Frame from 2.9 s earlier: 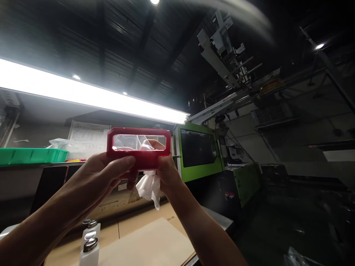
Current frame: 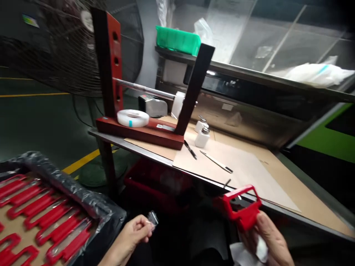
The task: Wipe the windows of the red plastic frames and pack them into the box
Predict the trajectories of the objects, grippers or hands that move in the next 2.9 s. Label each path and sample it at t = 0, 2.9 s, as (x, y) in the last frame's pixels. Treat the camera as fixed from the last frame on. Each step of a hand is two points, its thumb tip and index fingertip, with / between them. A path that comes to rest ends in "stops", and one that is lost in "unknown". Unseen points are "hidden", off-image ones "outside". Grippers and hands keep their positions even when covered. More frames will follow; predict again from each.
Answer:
left hand: (157, 223)/(151, 226) (197, 221)/(192, 215)

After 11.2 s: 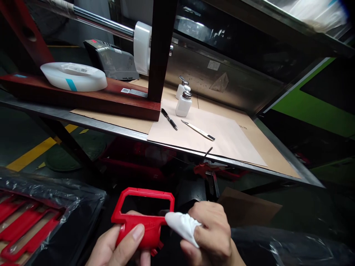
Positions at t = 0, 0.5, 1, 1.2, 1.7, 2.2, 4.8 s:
white wiping cloth: (184, 225) (183, 203) outside hidden hidden hidden hidden
right hand: (188, 247)/(185, 243) (184, 216)/(185, 219) outside/(325, 162) unknown

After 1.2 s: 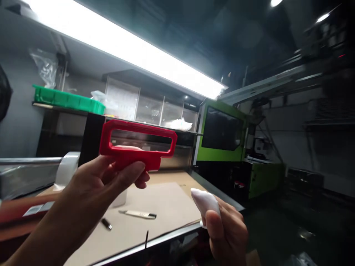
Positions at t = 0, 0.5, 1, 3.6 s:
red plastic frame with clear window: (138, 146) (181, 56) (172, 64) (162, 87)
white wiping cloth: (206, 205) (309, 126) hidden (195, 166)
left hand: (143, 164)/(142, 166) (195, 76)/(182, 96) (190, 76)/(177, 95) (174, 107)/(167, 109)
right hand: (207, 213)/(191, 192) (288, 145)/(287, 100) unknown

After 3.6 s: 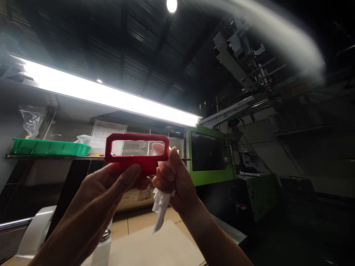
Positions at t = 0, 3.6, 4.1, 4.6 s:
red plastic frame with clear window: (137, 153) (129, 167) (45, 248) outside
white wiping cloth: (161, 203) (164, 188) (113, 242) outside
left hand: (143, 167)/(143, 162) (128, 179)/(128, 170) unknown
right hand: (174, 148)/(167, 170) (182, 153)/(170, 169) (99, 250)/(93, 247) (32, 259)/outside

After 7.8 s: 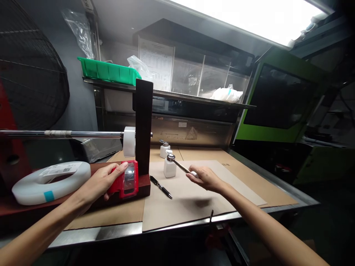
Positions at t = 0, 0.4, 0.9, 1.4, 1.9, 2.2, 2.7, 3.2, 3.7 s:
red plastic frame with clear window: (125, 180) (122, 181) (121, 182) (128, 189) (137, 198) (126, 196) (113, 178) (115, 176) (123, 176)
white wiping cloth: (194, 174) (182, 149) (176, 147) (195, 182) (164, 184) (155, 190) (151, 171) (147, 174) (150, 200)
slim utility knife: (185, 169) (143, 159) (137, 161) (187, 180) (196, 186) stops
right hand: (188, 175)/(189, 175) (150, 161)/(154, 160) (147, 160)/(152, 161) (191, 182)/(194, 185) (147, 191)/(147, 195) (135, 203)/(138, 202) (132, 165)/(135, 172) (131, 163)/(135, 166) (129, 192)/(136, 195)

